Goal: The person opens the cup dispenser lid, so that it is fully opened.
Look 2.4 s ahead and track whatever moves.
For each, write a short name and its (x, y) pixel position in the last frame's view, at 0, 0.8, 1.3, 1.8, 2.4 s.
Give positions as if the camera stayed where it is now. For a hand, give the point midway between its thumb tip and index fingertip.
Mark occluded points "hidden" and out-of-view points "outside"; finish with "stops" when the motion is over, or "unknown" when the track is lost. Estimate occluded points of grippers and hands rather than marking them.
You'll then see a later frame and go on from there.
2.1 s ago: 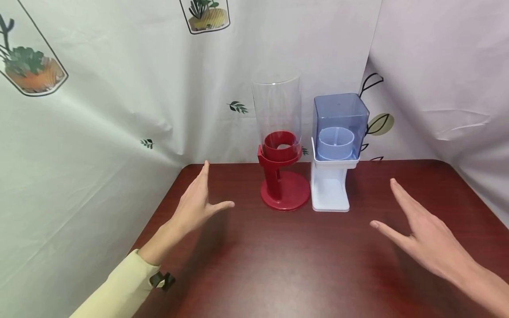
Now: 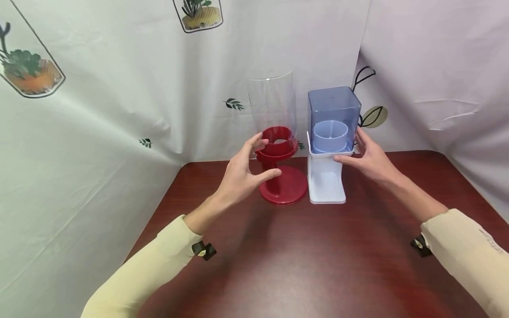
left hand: (268, 153) (306, 138) (311, 139) (316, 142) (318, 146)

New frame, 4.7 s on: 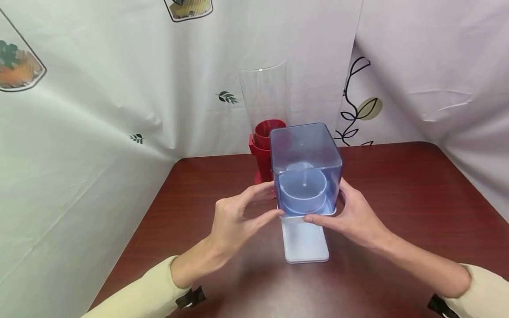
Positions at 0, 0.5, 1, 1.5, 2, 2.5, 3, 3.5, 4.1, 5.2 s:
blue translucent square lid: (306, 168) (304, 168) (305, 168) (305, 167) (303, 167) (304, 165) (298, 164) (297, 163) (295, 162) (293, 163)
white cup dispenser stand: (305, 223) (304, 223) (305, 222) (305, 222) (305, 222) (305, 219) (301, 216) (300, 214) (299, 213) (297, 211)
left hand: (275, 202) (265, 189) (272, 177) (276, 183) (276, 187) (277, 187) (273, 189) (273, 190) (274, 193) (272, 195)
right hand: (310, 198) (306, 198) (308, 195) (316, 199) (315, 197) (312, 188) (307, 181) (305, 177) (304, 175) (308, 172)

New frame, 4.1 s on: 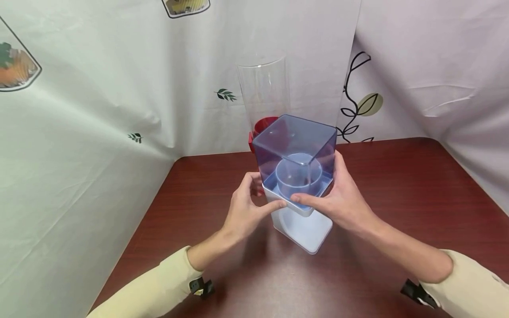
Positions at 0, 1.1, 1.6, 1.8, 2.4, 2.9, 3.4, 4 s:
left hand: (274, 191) (272, 194) (279, 189) (280, 187) (284, 186) stops
right hand: (304, 173) (308, 170) (314, 165) (314, 165) (315, 168) (306, 153) (301, 135) (299, 137)

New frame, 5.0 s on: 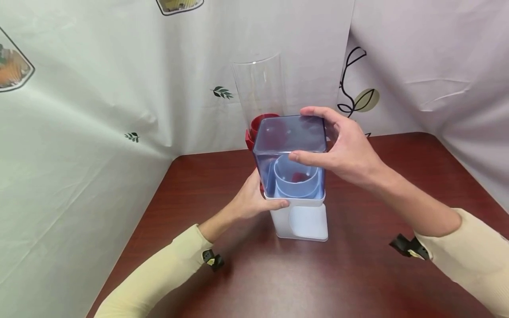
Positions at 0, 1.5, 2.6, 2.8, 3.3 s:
right hand: (294, 134) (295, 133) (297, 132) (296, 133) (300, 125)

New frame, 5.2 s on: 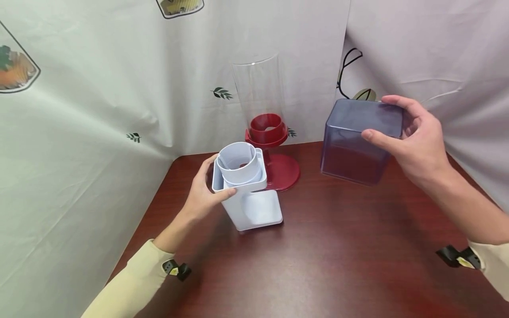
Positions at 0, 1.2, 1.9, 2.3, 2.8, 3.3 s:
blue translucent square lid: (361, 140) (375, 160) (372, 160) (377, 157) (383, 154) (383, 153)
white cup dispenser stand: (247, 188) (221, 181) (213, 172) (209, 167) (206, 165) (206, 164)
left hand: (224, 173) (200, 167) (192, 159) (187, 154) (184, 151) (180, 147)
right hand: (373, 117) (387, 141) (382, 140) (387, 139) (396, 138) (400, 131)

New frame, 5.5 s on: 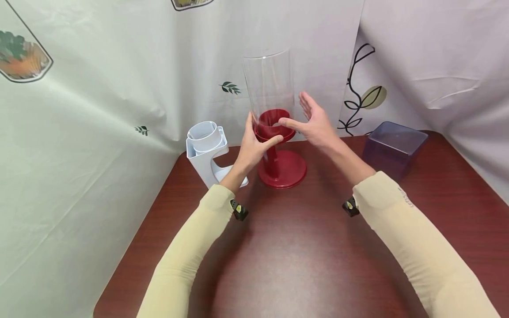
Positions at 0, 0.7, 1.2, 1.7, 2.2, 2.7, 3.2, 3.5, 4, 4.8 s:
red cup dispenser stand: (278, 148) (277, 148) (279, 150) (287, 156) (294, 168) (298, 177) (301, 185) stops
clear cylindrical dispenser lid: (270, 89) (270, 90) (272, 91) (280, 93) (289, 102) (294, 111) (296, 118) stops
left hand: (261, 121) (265, 127) (268, 128) (276, 133) (283, 145) (288, 155) (291, 164) (292, 167) (288, 162) (294, 164)
right hand: (289, 103) (280, 106) (281, 106) (290, 109) (299, 121) (304, 131) (307, 141) (308, 144) (305, 129) (304, 81)

